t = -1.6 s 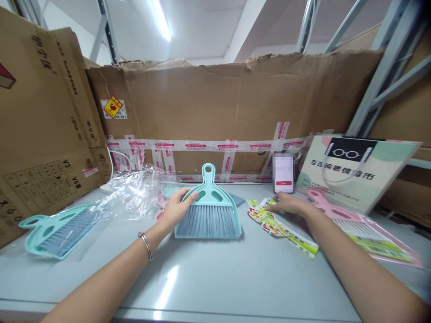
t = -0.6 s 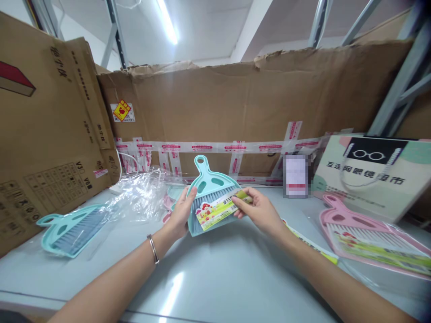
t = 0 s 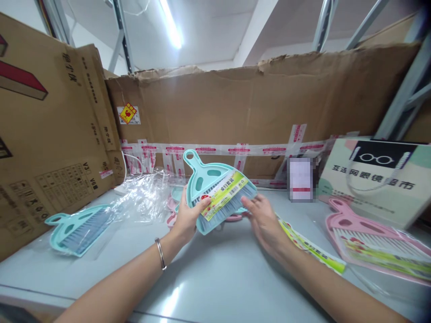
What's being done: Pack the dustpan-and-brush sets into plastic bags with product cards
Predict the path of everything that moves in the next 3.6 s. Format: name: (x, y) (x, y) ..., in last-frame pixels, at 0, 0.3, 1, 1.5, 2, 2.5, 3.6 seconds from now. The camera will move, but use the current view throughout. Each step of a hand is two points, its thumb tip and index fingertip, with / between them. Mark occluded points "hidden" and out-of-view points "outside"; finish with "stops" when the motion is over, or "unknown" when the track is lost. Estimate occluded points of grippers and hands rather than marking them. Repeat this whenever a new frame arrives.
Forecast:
teal dustpan-and-brush set: (217, 193) (226, 197) (219, 218) (227, 208) (229, 199) (224, 200) (227, 185)
yellow-green product card: (224, 196) (231, 201) (224, 215) (232, 202) (236, 197) (226, 203) (228, 184)
clear plastic bag: (147, 197) (147, 197) (190, 179) (220, 180) (221, 179) (219, 185) (226, 192)
left hand: (211, 198)/(198, 181) (204, 191)/(204, 183) (185, 182)/(187, 183) (211, 203)/(216, 205) (218, 199)/(211, 190) (216, 207)/(211, 194) (204, 195)/(206, 188)
right hand: (243, 197)/(249, 193) (235, 201)/(235, 194) (228, 212)/(228, 209) (233, 206)/(233, 203) (238, 203)/(239, 196) (242, 200)/(240, 200) (245, 200)/(252, 202)

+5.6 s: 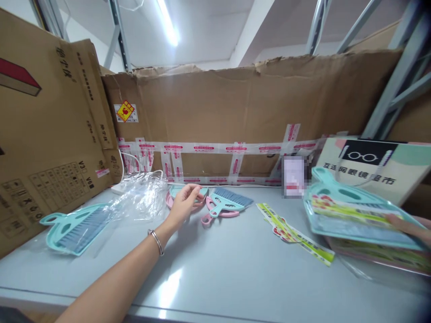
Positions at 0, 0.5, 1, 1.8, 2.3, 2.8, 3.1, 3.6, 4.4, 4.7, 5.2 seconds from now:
teal dustpan: (182, 191) (191, 193) (187, 194) (227, 207) (199, 181) (200, 180) (198, 180) (197, 179) (205, 187) (220, 203) (231, 221)
teal brush with blue bristles: (226, 202) (226, 202) (226, 202) (226, 202) (226, 202) (231, 201) (233, 202) (254, 187) (286, 217) (228, 218) (233, 220)
left hand: (201, 186)/(202, 189) (189, 200)/(188, 203) (170, 186)/(180, 186) (207, 192)/(209, 188) (182, 175)/(181, 173) (183, 175)/(183, 173) (183, 175)/(183, 173) (181, 174)/(180, 172) (188, 179)/(189, 177) (207, 190)/(212, 195) (220, 202)/(221, 200)

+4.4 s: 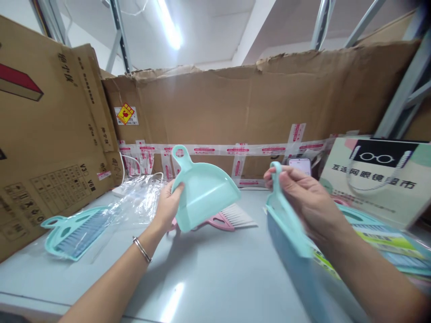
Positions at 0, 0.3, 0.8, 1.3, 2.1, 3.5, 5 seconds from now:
teal dustpan: (203, 192) (219, 210) (230, 229) (229, 230) (223, 237) (220, 216) (212, 188)
teal brush with blue bristles: (290, 229) (225, 228) (232, 229) (229, 229) (223, 234) (220, 215) (212, 188)
yellow-green product card: (281, 229) (281, 229) (281, 229) (281, 229) (281, 229) (282, 229) (217, 193)
left hand: (186, 183)/(188, 181) (206, 194)/(212, 199) (219, 208)/(221, 205) (217, 207)/(220, 214) (219, 202)/(222, 205) (210, 203)/(212, 203) (206, 196)/(204, 190)
right hand: (278, 172)/(277, 175) (220, 180)/(226, 174) (229, 174)/(234, 173) (225, 197)/(223, 198) (217, 202)/(215, 208) (272, 226)/(280, 218) unknown

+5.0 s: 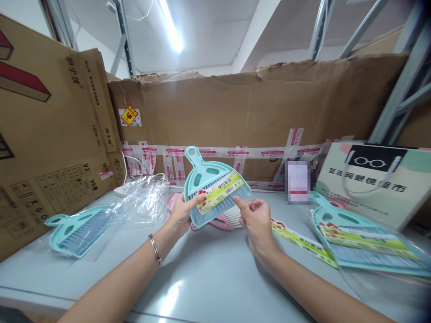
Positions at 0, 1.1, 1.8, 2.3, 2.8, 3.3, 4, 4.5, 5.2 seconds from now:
teal dustpan: (214, 188) (212, 217) (224, 204) (226, 197) (223, 204) (219, 194) (224, 184) (213, 177) (221, 183)
teal brush with blue bristles: (214, 188) (211, 215) (223, 202) (225, 196) (222, 202) (218, 192) (224, 182) (212, 176) (221, 182)
yellow-green product card: (220, 193) (216, 216) (224, 207) (228, 200) (221, 203) (217, 192) (226, 187) (214, 188) (220, 199)
clear plastic bag: (146, 198) (186, 175) (216, 179) (217, 182) (217, 192) (217, 192) (224, 192) (213, 180) (221, 184)
left hand: (208, 195)/(206, 190) (176, 183)/(178, 185) (213, 207)/(217, 209) (221, 206)/(215, 197) (209, 201)/(208, 201) (206, 204)/(209, 193) (201, 201)/(204, 180) (195, 189)/(189, 195) (202, 198)/(194, 186)

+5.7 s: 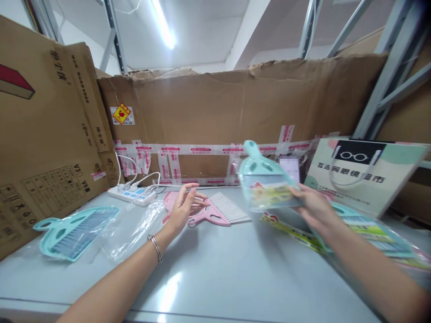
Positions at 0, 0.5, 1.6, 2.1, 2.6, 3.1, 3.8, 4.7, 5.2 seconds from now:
teal dustpan: (266, 181) (351, 219) (347, 214) stops
teal brush with blue bristles: (265, 179) (349, 215) (344, 210) stops
yellow-green product card: (273, 195) (361, 225) stops
clear plastic bag: (266, 184) (352, 222) (349, 219) stops
pink brush with white bristles: (219, 212) (220, 211) (236, 224) (234, 233) (251, 220) (243, 235) (237, 217) (272, 237) (232, 232)
pink dustpan: (174, 203) (174, 203) (174, 203) (174, 203) (211, 209) (212, 228) (213, 210) (211, 208) (237, 236)
left hand: (196, 188)/(199, 187) (204, 214)/(204, 213) (207, 220)/(214, 223) (197, 196)/(196, 184) (190, 217)/(200, 226) (205, 212)/(202, 218) (206, 193)/(208, 190) (198, 189)/(202, 191) (226, 210)/(232, 204)
right hand: (286, 189)/(285, 186) (380, 215)/(374, 213) (241, 218)/(222, 187) (227, 206)/(236, 211) (245, 196)/(250, 201) (233, 206)/(238, 213) (245, 195)/(246, 199) (260, 193)/(253, 199) (232, 200)/(237, 205)

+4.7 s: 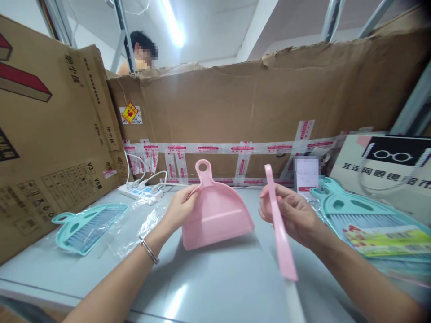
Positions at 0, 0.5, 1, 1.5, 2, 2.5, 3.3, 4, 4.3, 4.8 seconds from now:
pink brush with white bristles: (284, 251) (237, 239) (245, 244) (242, 244) (222, 224) (218, 214) (221, 216) (232, 222) (227, 216) (231, 198)
pink dustpan: (214, 213) (238, 247) (247, 251) (245, 253) (222, 230) (218, 219) (221, 221) (233, 229) (228, 223) (232, 204)
yellow-green product card: (313, 241) (313, 241) (313, 241) (313, 241) (313, 241) (311, 244) (256, 234) (238, 237) (232, 234) (228, 208)
left hand: (202, 190)/(206, 192) (231, 213)/(239, 207) (233, 214)/(232, 227) (230, 214)/(225, 227) (216, 201)/(215, 208) (209, 200)/(211, 193) (215, 202)/(216, 202) (229, 220)/(231, 205) (225, 221)/(222, 202) (219, 202)/(212, 187)
right hand: (270, 198)/(262, 203) (239, 203)/(244, 209) (235, 204)/(231, 208) (231, 207)/(232, 213) (262, 193)/(257, 195) (293, 238)/(291, 222) (244, 208)/(245, 208) (228, 224)/(226, 216) (230, 217)/(237, 200) (237, 205)/(237, 197)

